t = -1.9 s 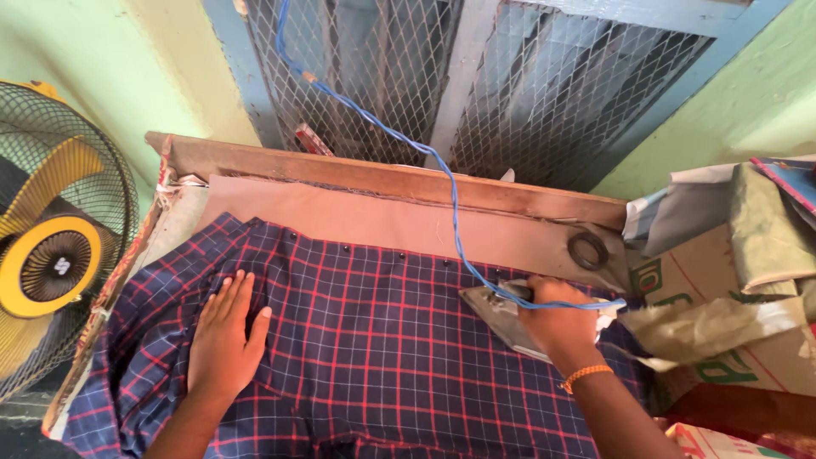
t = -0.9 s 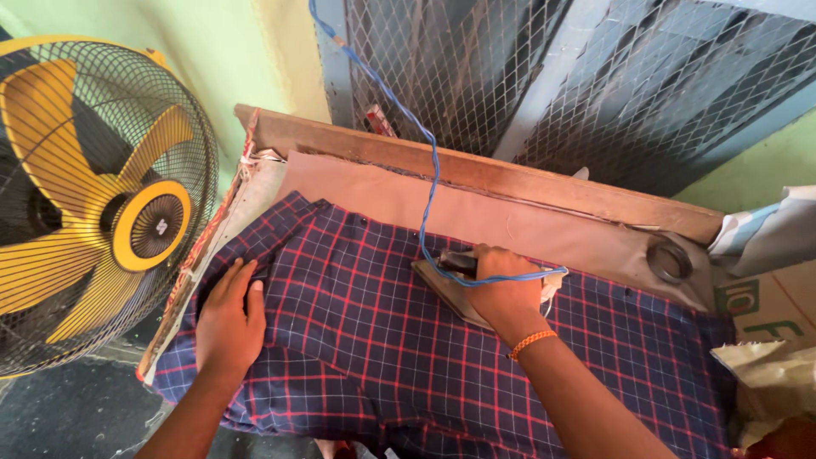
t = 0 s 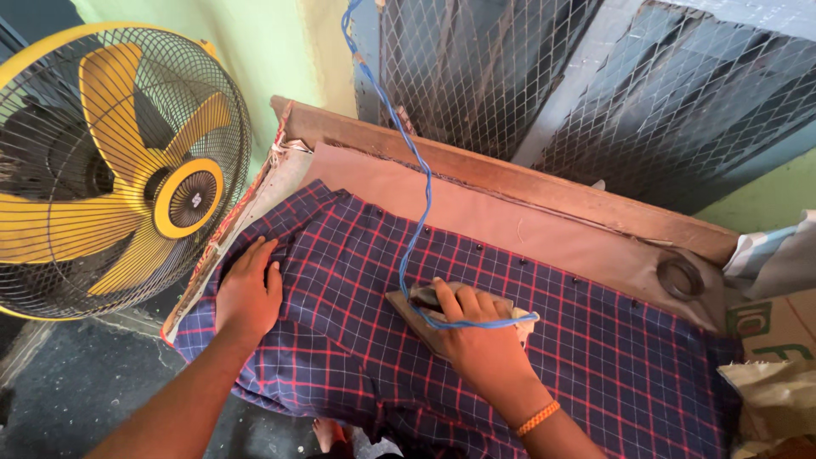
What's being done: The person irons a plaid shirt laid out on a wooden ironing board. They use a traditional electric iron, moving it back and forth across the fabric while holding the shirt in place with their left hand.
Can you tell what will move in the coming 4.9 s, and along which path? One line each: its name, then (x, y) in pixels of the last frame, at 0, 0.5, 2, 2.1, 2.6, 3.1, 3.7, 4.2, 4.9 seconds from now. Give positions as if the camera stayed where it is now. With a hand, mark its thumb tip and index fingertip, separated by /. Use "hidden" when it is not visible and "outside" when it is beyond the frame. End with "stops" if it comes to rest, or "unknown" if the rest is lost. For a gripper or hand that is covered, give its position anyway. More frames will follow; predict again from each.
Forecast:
metal electric iron with blue cord: (456, 321) (506, 350) (615, 362) (600, 357) (515, 340) (459, 364) (491, 396) (584, 393) (655, 389)
right hand: (434, 330)/(439, 294) (493, 344)/(494, 314) (618, 334)/(633, 325) (602, 328)/(614, 318) (505, 323)/(518, 306) (445, 364)/(449, 344) (482, 402)/(482, 370) (581, 375)/(591, 354) (664, 362)/(680, 357)

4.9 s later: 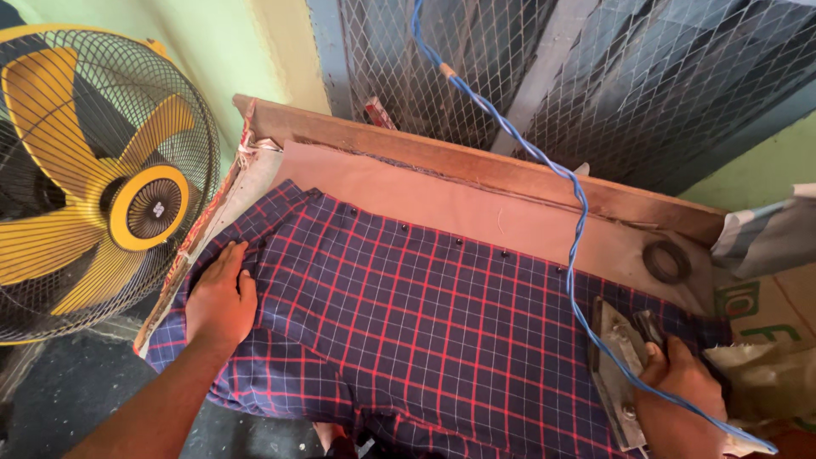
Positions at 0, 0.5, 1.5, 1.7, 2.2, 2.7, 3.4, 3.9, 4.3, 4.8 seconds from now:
metal electric iron with blue cord: (644, 374) (608, 368) (442, 357) (445, 358) (519, 372) (625, 376) (654, 364) (618, 360) (563, 350) (563, 351)
right hand: (652, 346)/(669, 339) (615, 340)/(627, 329) (420, 360)/(426, 335) (424, 360)/(430, 337) (500, 357)/(520, 340) (627, 344)/(643, 342) (645, 342)/(675, 304) (576, 326)/(605, 319) (511, 359)/(539, 312) (534, 320)/(538, 310)

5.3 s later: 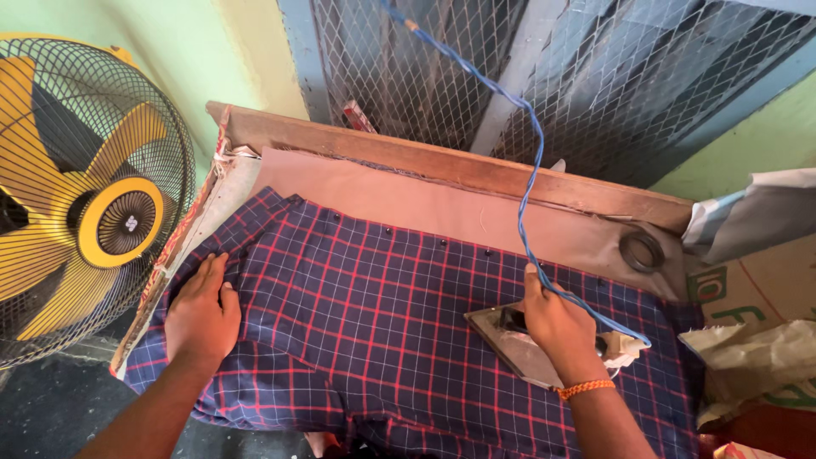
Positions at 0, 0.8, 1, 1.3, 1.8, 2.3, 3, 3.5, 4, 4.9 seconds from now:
metal electric iron with blue cord: (543, 342) (540, 348) (539, 348) (538, 347) (537, 343) (516, 316) (513, 288) (495, 328) (491, 354) (486, 316)
right hand: (529, 270)/(526, 300) (522, 330)/(520, 313) (506, 335)/(514, 316) (518, 317)/(523, 318) (516, 310)/(519, 320) (499, 276)/(508, 289) (495, 256)/(501, 262) (472, 296)/(487, 308) (473, 327)/(485, 334) (476, 286)/(487, 300)

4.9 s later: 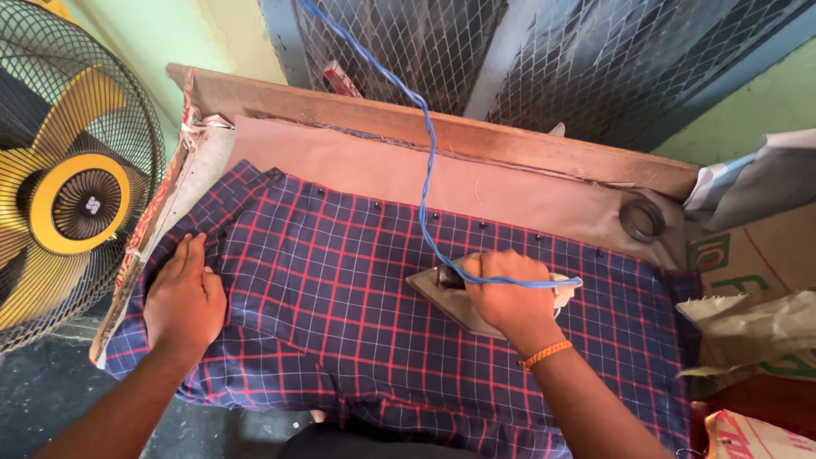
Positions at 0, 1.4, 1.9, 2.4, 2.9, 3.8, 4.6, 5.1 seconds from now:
metal electric iron with blue cord: (482, 295) (337, 300) (374, 329) (446, 348) (568, 358) (585, 317) (484, 309) (477, 334)
right hand: (471, 264)/(482, 277) (315, 286)/(332, 289) (354, 318)/(372, 323) (435, 338)/(449, 340) (571, 325)/(583, 340) (589, 276)/(594, 292) (473, 282)/(488, 297) (467, 314)/(482, 329)

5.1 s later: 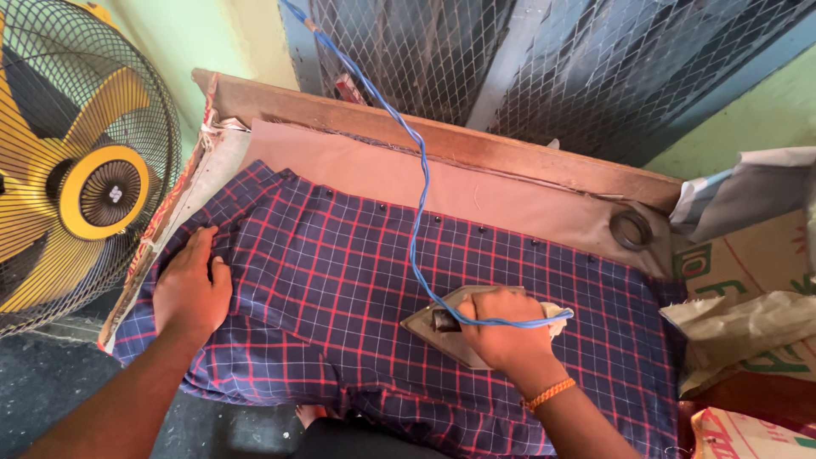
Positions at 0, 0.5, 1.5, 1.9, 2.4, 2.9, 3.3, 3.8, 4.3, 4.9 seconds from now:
metal electric iron with blue cord: (474, 326) (479, 340) (482, 337) (484, 331) (492, 289) (498, 262) (498, 259) (497, 274) (493, 299) (510, 360)
right hand: (466, 307)/(480, 322) (471, 322)/(487, 338) (469, 311)/(486, 332) (475, 302)/(490, 329) (486, 253)/(497, 276) (491, 219)/(499, 243) (490, 216)/(498, 240) (489, 230)/(501, 258) (482, 259)/(490, 283) (501, 332)/(508, 355)

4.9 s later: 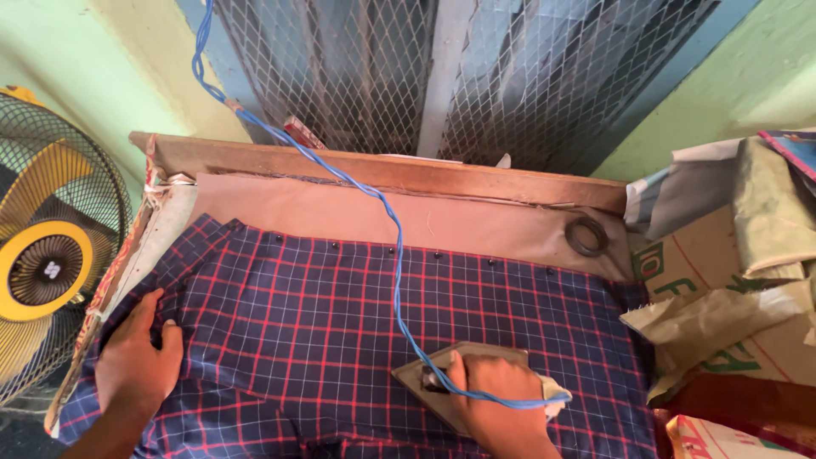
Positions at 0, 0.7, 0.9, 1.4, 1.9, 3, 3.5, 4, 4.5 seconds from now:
metal electric iron with blue cord: (469, 386) (563, 371) (577, 353) (600, 312) (601, 307) (519, 357) (484, 372) stops
dark red and orange cloth bag: (742, 404) (742, 404) (742, 404) (742, 404) (742, 404) (742, 404) (742, 404) (742, 404) (766, 425)
left hand: (172, 324)/(156, 287) (180, 323)/(165, 287) (180, 324)/(165, 287) (180, 322)/(165, 285) (178, 324)/(162, 287) (175, 325)/(161, 289) (173, 325)/(159, 292) (173, 329)/(155, 299) (168, 328)/(151, 304)
right hand: (456, 358)/(469, 381) (556, 335)/(563, 354) (569, 317)/(574, 335) (593, 283)/(600, 295) (593, 275)/(602, 289) (511, 343)/(523, 350) (546, 438)/(532, 408) (720, 380)/(676, 297) (810, 409)/(746, 364)

